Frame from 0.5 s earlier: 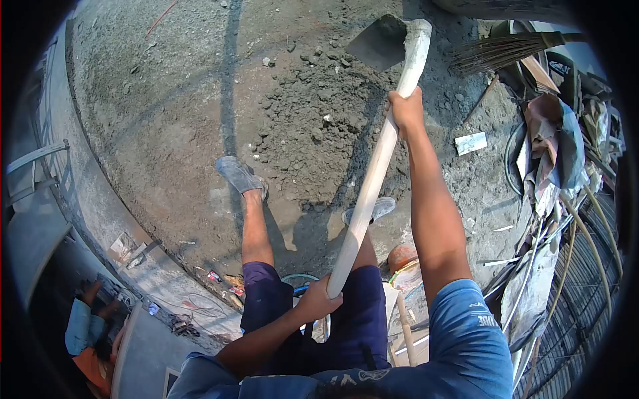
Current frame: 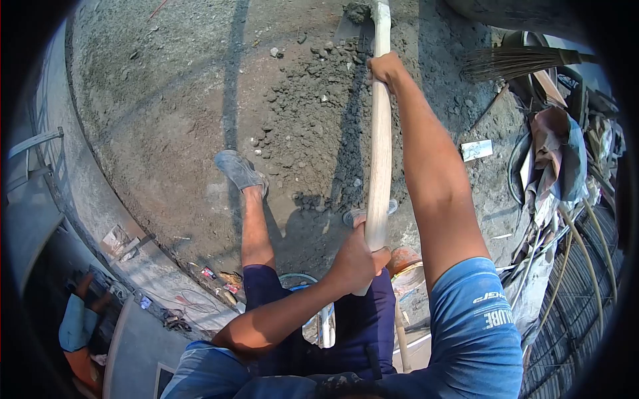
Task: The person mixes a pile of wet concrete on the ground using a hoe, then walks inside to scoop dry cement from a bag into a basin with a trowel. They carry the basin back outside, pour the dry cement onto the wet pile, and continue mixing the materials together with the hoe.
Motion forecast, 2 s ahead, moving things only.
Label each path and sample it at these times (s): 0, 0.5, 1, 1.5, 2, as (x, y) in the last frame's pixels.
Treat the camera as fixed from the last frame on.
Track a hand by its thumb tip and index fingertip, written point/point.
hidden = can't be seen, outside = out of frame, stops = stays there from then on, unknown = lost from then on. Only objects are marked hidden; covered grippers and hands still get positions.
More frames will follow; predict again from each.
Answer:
wooden-handled hoe: (381, 115) (342, 226) (418, 118) (363, 220) (343, 110)
left hand: (387, 250)/(378, 234) (273, 380)/(267, 363) (400, 210)/(388, 196) (326, 363)/(313, 341) (323, 260)/(310, 241)
right hand: (368, 62)/(374, 65) (327, 232)/(346, 221) (419, 64)/(420, 66) (364, 178)/(379, 175) (341, 67)/(356, 61)

